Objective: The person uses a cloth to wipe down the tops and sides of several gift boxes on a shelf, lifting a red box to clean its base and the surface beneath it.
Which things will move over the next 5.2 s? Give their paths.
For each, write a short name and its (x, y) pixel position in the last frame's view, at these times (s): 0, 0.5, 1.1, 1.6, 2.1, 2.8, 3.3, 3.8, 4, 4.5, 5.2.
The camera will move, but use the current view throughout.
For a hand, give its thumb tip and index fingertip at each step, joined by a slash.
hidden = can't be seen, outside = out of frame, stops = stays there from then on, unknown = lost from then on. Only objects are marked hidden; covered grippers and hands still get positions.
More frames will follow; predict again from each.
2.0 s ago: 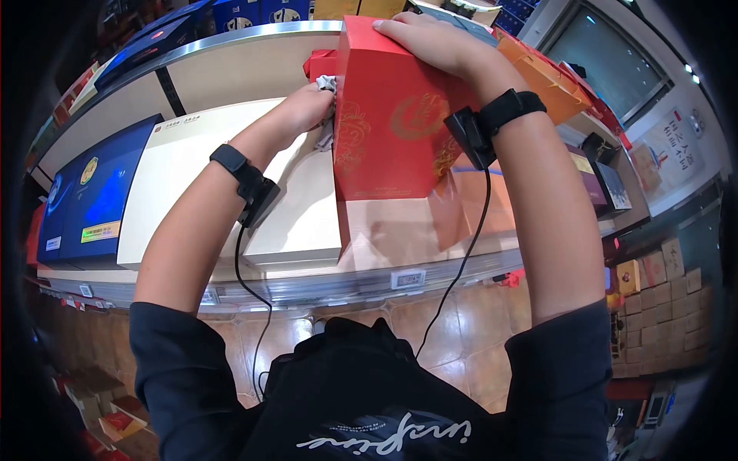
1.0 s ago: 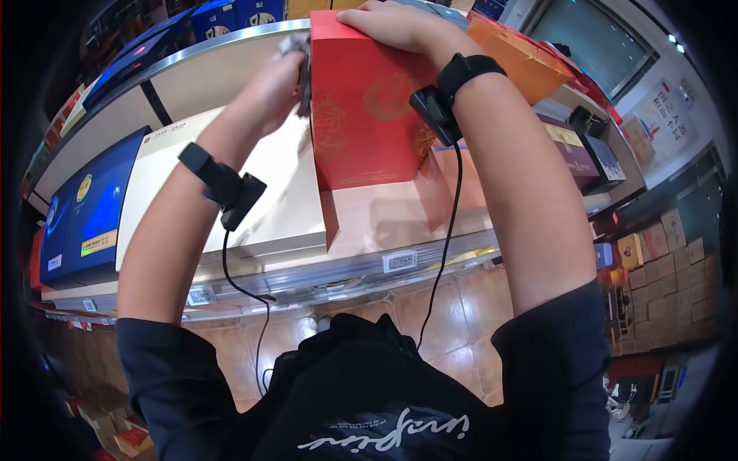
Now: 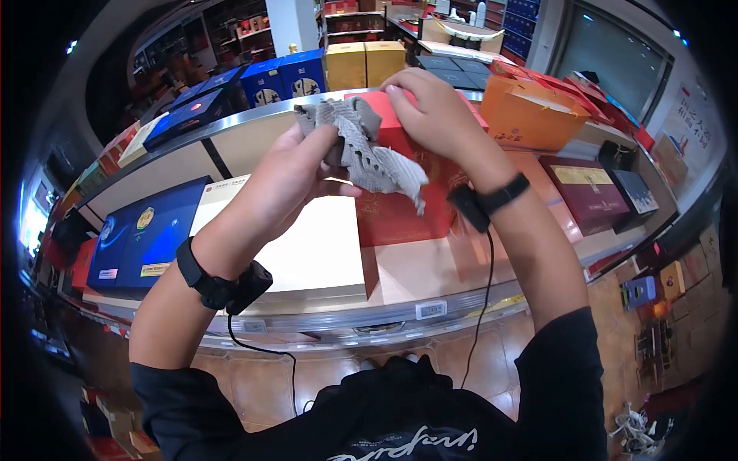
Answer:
gray cleaning cloth: (363, 148) (515, 201) (474, 215) (489, 169) (378, 143) (446, 182) (455, 188) (446, 210) (446, 212) (427, 239) (372, 209)
tall red gift box: (406, 173) (406, 173) (410, 161) (410, 164) (430, 147) (404, 161) stops
left hand: (338, 122)/(360, 130) (526, 185)/(511, 194) (409, 88)/(400, 84) (410, 95)/(400, 94) (409, 99)/(403, 96) (410, 94)/(402, 92) (404, 95)/(401, 94) (401, 98)/(408, 95) (400, 98)/(407, 96) (389, 98)/(402, 93) (393, 93)/(399, 93)
right hand: (393, 93)/(391, 89) (481, 236)/(511, 188) (474, 244)/(488, 213) (475, 181)/(499, 172) (384, 167)/(395, 134) (439, 196)/(462, 176) (443, 210)/(463, 184) (434, 234)/(458, 208) (435, 238)/(455, 213) (429, 255)/(436, 242) (369, 210)/(362, 201)

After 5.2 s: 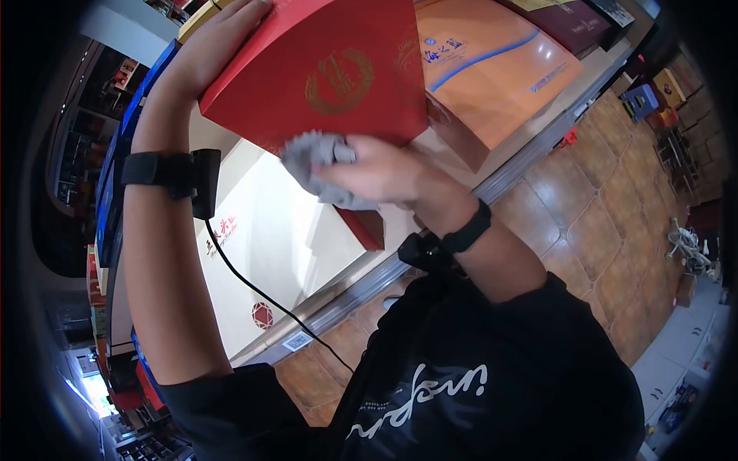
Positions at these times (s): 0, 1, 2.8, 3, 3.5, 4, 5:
gray cleaning cloth: (316, 164) (358, 56) hidden (389, 195) (426, 181) (298, 246) (275, 240)
tall red gift box: (329, 81) (302, 104) hidden (298, 83) stops
right hand: (313, 169)/(299, 162) (380, 70)/(379, 31) unknown

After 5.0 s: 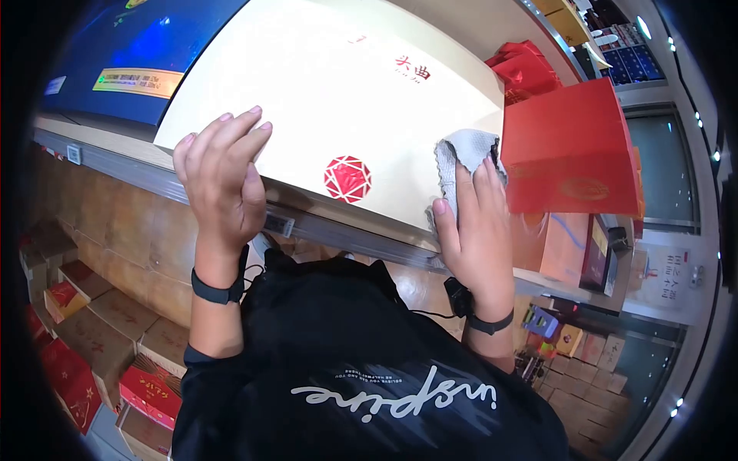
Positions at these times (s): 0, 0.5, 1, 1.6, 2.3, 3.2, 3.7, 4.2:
gray cleaning cloth: (465, 164) (339, 117) (207, 87) (204, 63) (280, 9) (432, 61) (480, 92) (486, 102)
left hand: (252, 165)/(266, 130) (247, 174)/(260, 150) (140, 165)/(142, 142) (155, 136)/(168, 84) (168, 137)/(185, 98) (165, 137)/(186, 99) (170, 136)/(192, 101) (171, 134)/(193, 99)
right hand: (436, 202)/(461, 168) (306, 178)/(328, 132) (189, 150)/(207, 102) (176, 132)/(207, 83) outside/(265, 5) (402, 29)/(431, 39) (455, 55)/(478, 68) (462, 66)/(483, 83)

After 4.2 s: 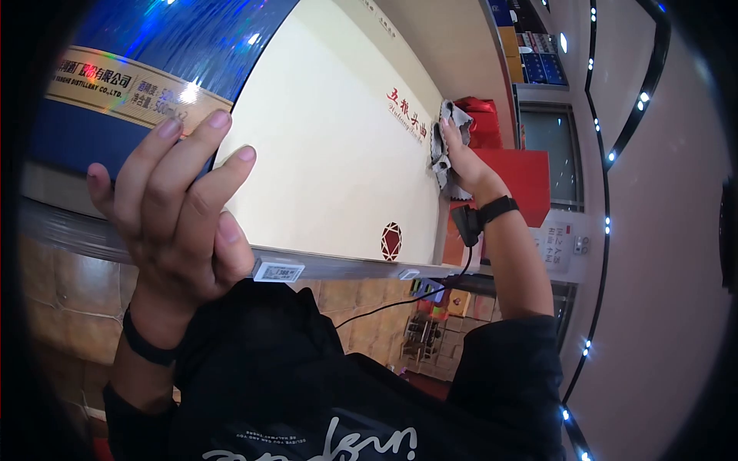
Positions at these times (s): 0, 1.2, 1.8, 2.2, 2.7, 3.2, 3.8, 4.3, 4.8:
gray cleaning cloth: (447, 146) (401, 170) (335, 83) (448, 141) (402, 185) (282, 156) (441, 230) (445, 215) (441, 221)
right hand: (444, 120)/(441, 123) (384, 216)/(389, 173) (327, 60)/(338, 22) (438, 131)/(440, 120) (380, 223)/(394, 183) (233, 264)/(251, 197) (436, 238)/(439, 219) (427, 225)/(436, 201) (424, 243)/(437, 218)

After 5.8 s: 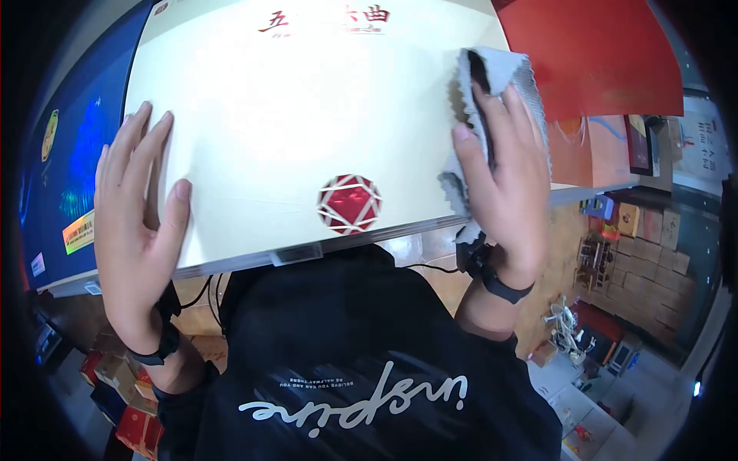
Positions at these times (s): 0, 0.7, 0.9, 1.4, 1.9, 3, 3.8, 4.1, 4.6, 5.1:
gray cleaning cloth: (494, 115) (202, 136) (239, 149) (494, 151) (237, 194) (185, 83) outside (440, 3) (467, 4) (473, 112)
left hand: (169, 185)/(165, 126) (156, 196)/(144, 152) (154, 194)/(144, 149) (153, 200)/(147, 152) (102, 196)/(103, 150) (124, 204)/(103, 162) stops
right hand: (462, 133)/(481, 92) (189, 189)/(186, 137) (228, 202)/(234, 145) (482, 167)/(503, 137) (233, 256)/(234, 204) (154, 90)/(156, 50) outside outside (447, 0)/outside (448, 142)/(466, 91)

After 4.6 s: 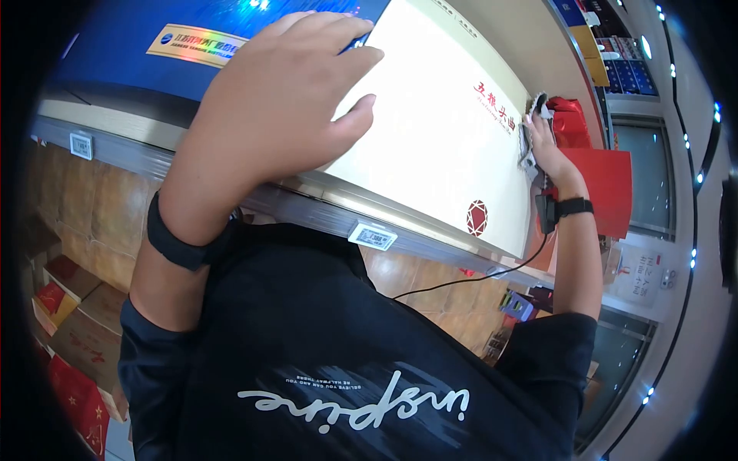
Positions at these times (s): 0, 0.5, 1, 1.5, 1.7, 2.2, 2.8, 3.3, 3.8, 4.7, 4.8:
gray cleaning cloth: (535, 136) (526, 200) (522, 219) (448, 159) (429, 141) (463, 75) (502, 199) (513, 214) (508, 124) (506, 214) (513, 220)
left hand: (355, 90)/(370, 46) (356, 91)/(373, 48) (358, 89)/(377, 47) (367, 102)/(368, 48) (374, 102)/(370, 42) (364, 110)/(360, 67) (360, 107)/(360, 70) (354, 106)/(357, 74) (343, 80)/(358, 43) (352, 94)/(362, 53) (351, 94)/(361, 53)
right hand: (529, 129)/(523, 113) (511, 210)/(521, 187) (509, 232)/(517, 211) (420, 214)/(428, 164) (395, 201)/(399, 151) (441, 68)/(452, 46) (490, 212)/(504, 186) (499, 227)/(513, 205) (492, 125)/(502, 100) (490, 230)/(502, 207) (499, 233)/(510, 214)

